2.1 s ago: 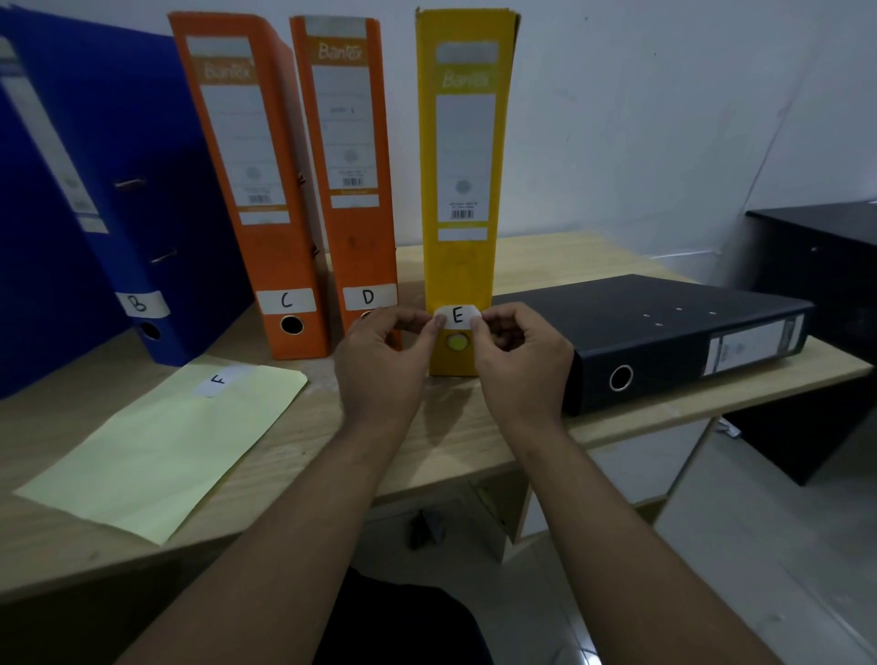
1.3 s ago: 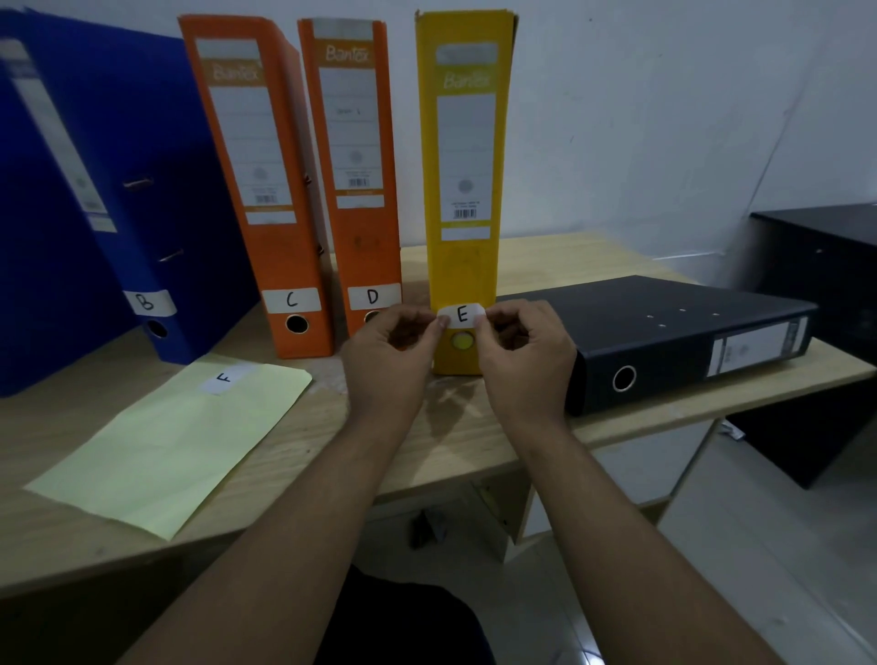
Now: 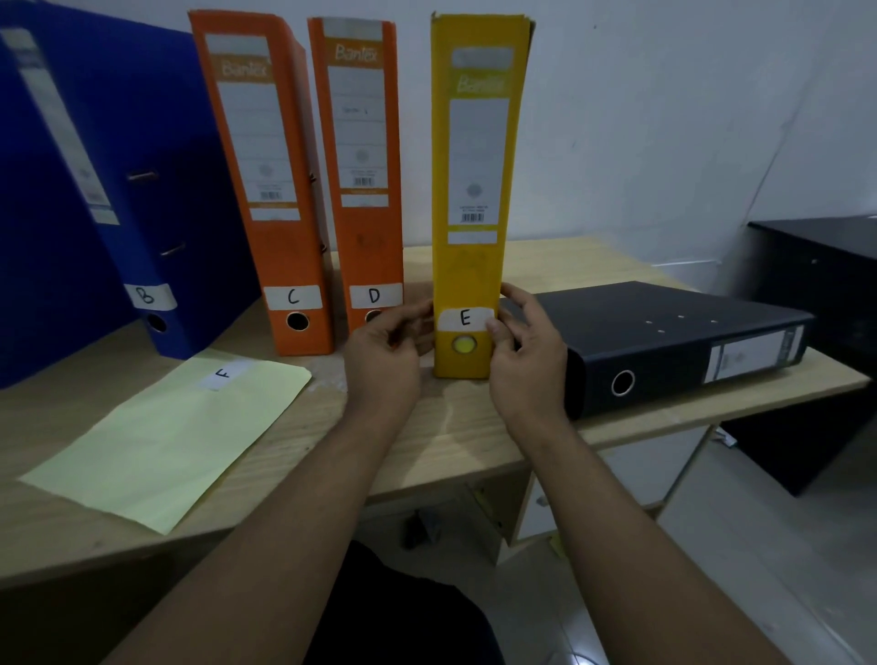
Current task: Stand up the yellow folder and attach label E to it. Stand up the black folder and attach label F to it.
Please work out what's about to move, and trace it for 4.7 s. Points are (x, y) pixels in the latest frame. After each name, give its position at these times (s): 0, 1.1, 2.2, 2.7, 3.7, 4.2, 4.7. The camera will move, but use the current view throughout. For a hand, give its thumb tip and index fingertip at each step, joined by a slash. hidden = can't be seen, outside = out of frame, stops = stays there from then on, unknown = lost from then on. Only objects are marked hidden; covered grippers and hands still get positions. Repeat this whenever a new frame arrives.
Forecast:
yellow binder: (473, 208) (464, 210) (467, 209) (464, 203) (446, 214) stops
white label E: (465, 318) (455, 322) (451, 323) (449, 310) (441, 307) stops
black binder: (662, 340) (662, 340) (662, 340) (662, 340) (662, 340) (665, 335) (688, 278)
left hand: (412, 335)/(430, 308) (413, 308)/(425, 307) (422, 311)/(421, 305) (416, 319)/(418, 289) (489, 365)/(476, 334) (616, 382)/(590, 328) (594, 379)/(574, 345)
right hand: (495, 320)/(500, 284) (500, 314)/(494, 291) (483, 314)/(488, 296) (456, 324)/(470, 289) (586, 326)/(594, 325) (691, 353)/(722, 368) (663, 323)/(752, 297)

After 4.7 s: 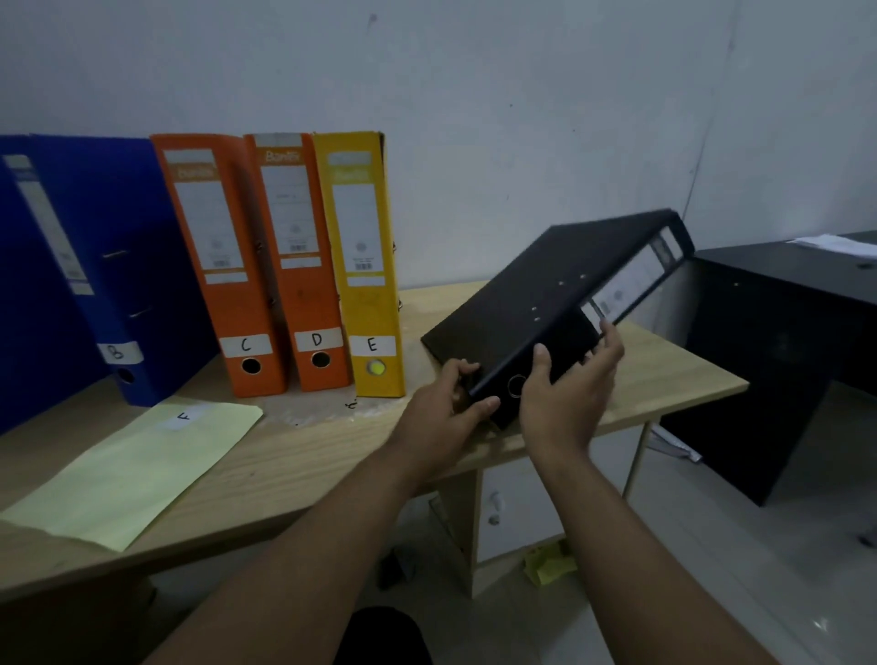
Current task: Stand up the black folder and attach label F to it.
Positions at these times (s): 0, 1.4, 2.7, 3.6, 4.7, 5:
black binder: (569, 308) (477, 274) (472, 269) stops
white label F: (185, 417) (185, 417) (231, 428) (226, 415) (240, 410) (259, 399)
pale yellow backing sheet: (134, 468) (134, 468) (206, 495) (193, 496) (191, 508) (196, 506)
left hand: (494, 397)/(481, 369) (445, 431)/(441, 379) (183, 433)/(161, 433) (160, 408)/(166, 419) (213, 446)/(187, 409) (214, 448)/(189, 410)
right hand: (544, 346)/(607, 321) (461, 381)/(498, 345) (267, 425)/(238, 394) (219, 434)/(214, 424) (234, 407)/(233, 414) (258, 393)/(257, 398)

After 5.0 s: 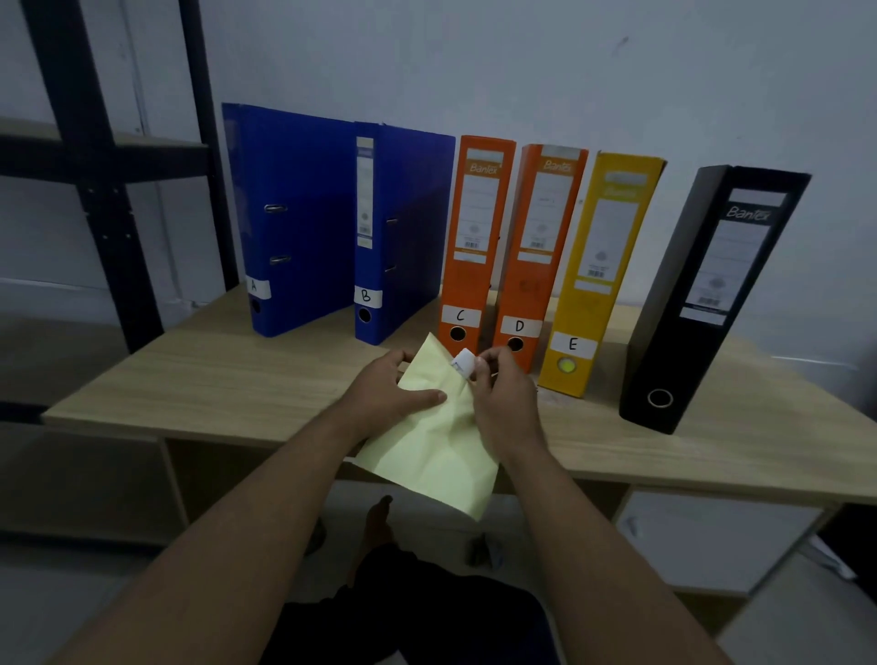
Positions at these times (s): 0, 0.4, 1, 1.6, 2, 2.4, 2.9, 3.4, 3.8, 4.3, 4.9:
white label F: (463, 363) (484, 357) (503, 355) (437, 371) (434, 371) (436, 378) (434, 377) (470, 350) (601, 372) (691, 382) (684, 377)
pale yellow backing sheet: (434, 432) (438, 429) (418, 401) (424, 418) stops
left hand: (446, 392)/(422, 356) (449, 391)/(425, 360) (397, 374)/(352, 344) (429, 362)/(435, 363) (428, 380)/(430, 365) (431, 389)/(435, 370) (432, 390)/(429, 362) (452, 350)/(458, 339) (582, 366)/(576, 364) (656, 380)/(660, 377) (660, 370)/(650, 363)
right hand: (481, 359)/(478, 362) (509, 356)/(505, 358) (515, 353)/(510, 356) (438, 383)/(438, 369) (432, 389)/(435, 365) (444, 381)/(455, 355) (446, 380)/(450, 356) (487, 351)/(484, 345) (604, 376)/(630, 364) (695, 386)/(704, 391) (690, 384)/(696, 390)

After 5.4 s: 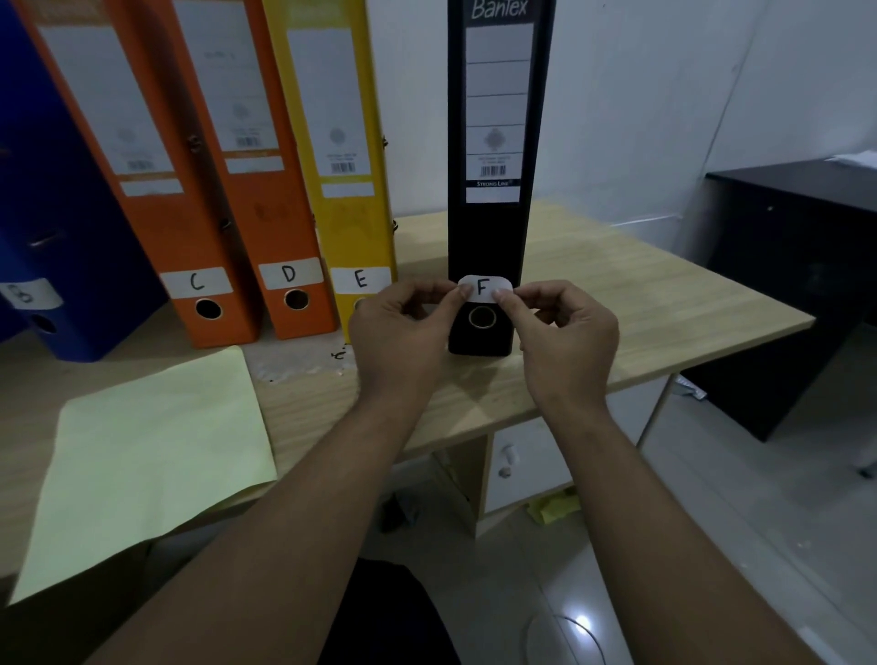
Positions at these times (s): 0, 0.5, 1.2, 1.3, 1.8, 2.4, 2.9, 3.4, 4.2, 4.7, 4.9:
left hand: (465, 286)/(454, 287) (464, 287)/(454, 292) (463, 287)/(451, 288) (464, 288)/(451, 288) (471, 283)/(447, 269) (451, 295)/(444, 276) (473, 289)/(447, 265) (438, 289)/(443, 278) (440, 274)/(444, 294) (443, 301)/(443, 284) (449, 283)/(446, 281)
right hand: (504, 292)/(516, 297) (504, 291)/(515, 297) (503, 289)/(515, 296) (503, 289)/(516, 294) (491, 287)/(523, 255) (507, 296)/(520, 268) (511, 291)/(527, 255) (530, 282)/(524, 263) (533, 282)/(518, 284) (515, 300)/(516, 286) (514, 296)/(517, 283)

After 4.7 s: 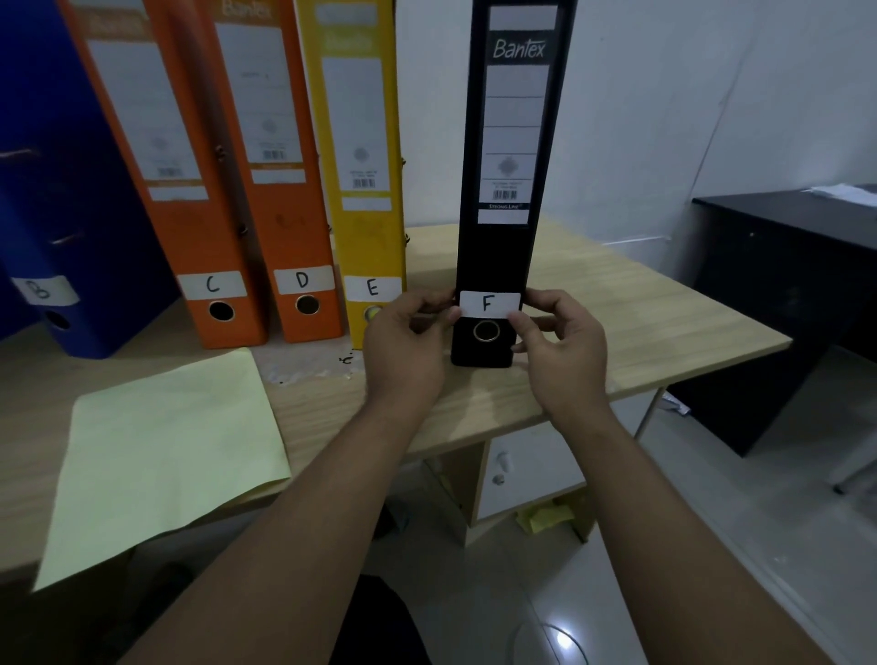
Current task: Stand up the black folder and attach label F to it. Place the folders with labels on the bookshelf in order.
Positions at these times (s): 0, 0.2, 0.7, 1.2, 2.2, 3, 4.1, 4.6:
black binder: (504, 192) (503, 192) (502, 190) (496, 192) (487, 187) stops
blue binder: (14, 318) (14, 318) (14, 318) (14, 318) (14, 318) (14, 318) outside outside
left hand: (450, 311)/(451, 295) (458, 294)/(454, 292) (450, 302)/(452, 295) (463, 288)/(456, 302) (410, 344)/(427, 368) outside outside outside
right hand: (518, 313)/(520, 300) (517, 309)/(521, 297) (534, 318)/(518, 299) (520, 292)/(514, 301) (504, 334)/(513, 384) outside outside outside

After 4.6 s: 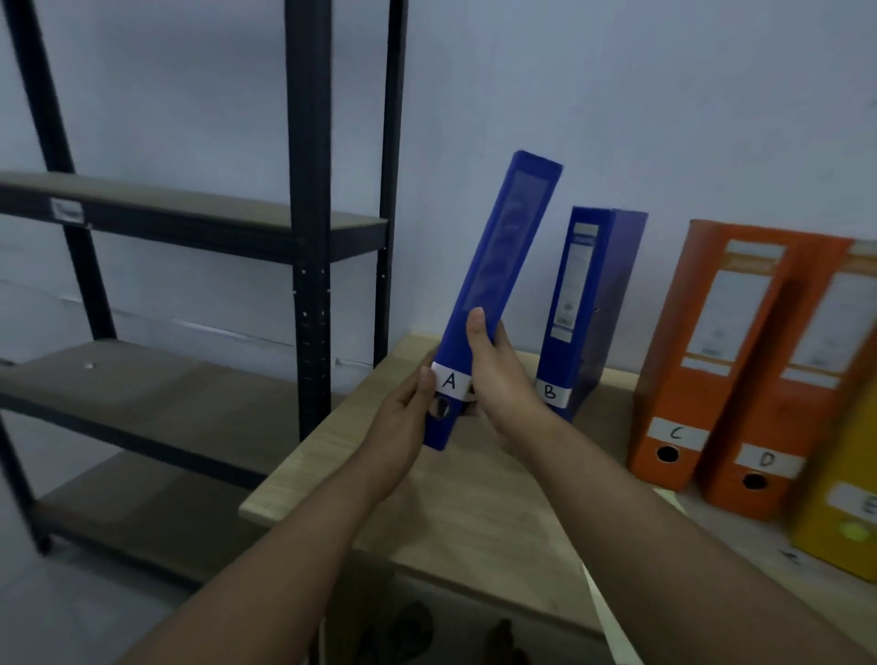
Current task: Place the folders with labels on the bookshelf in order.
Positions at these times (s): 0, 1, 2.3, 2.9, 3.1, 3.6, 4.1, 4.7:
blue binder: (493, 291) outside outside outside outside outside outside (115, 62)
left hand: (430, 367)/(449, 356) (499, 43)/(521, 10) outside outside outside outside outside/(41, 15) (28, 82)/(55, 94)
right hand: (477, 308)/(477, 303) outside outside outside outside outside outside/(121, 16) (83, 42)/(101, 64)

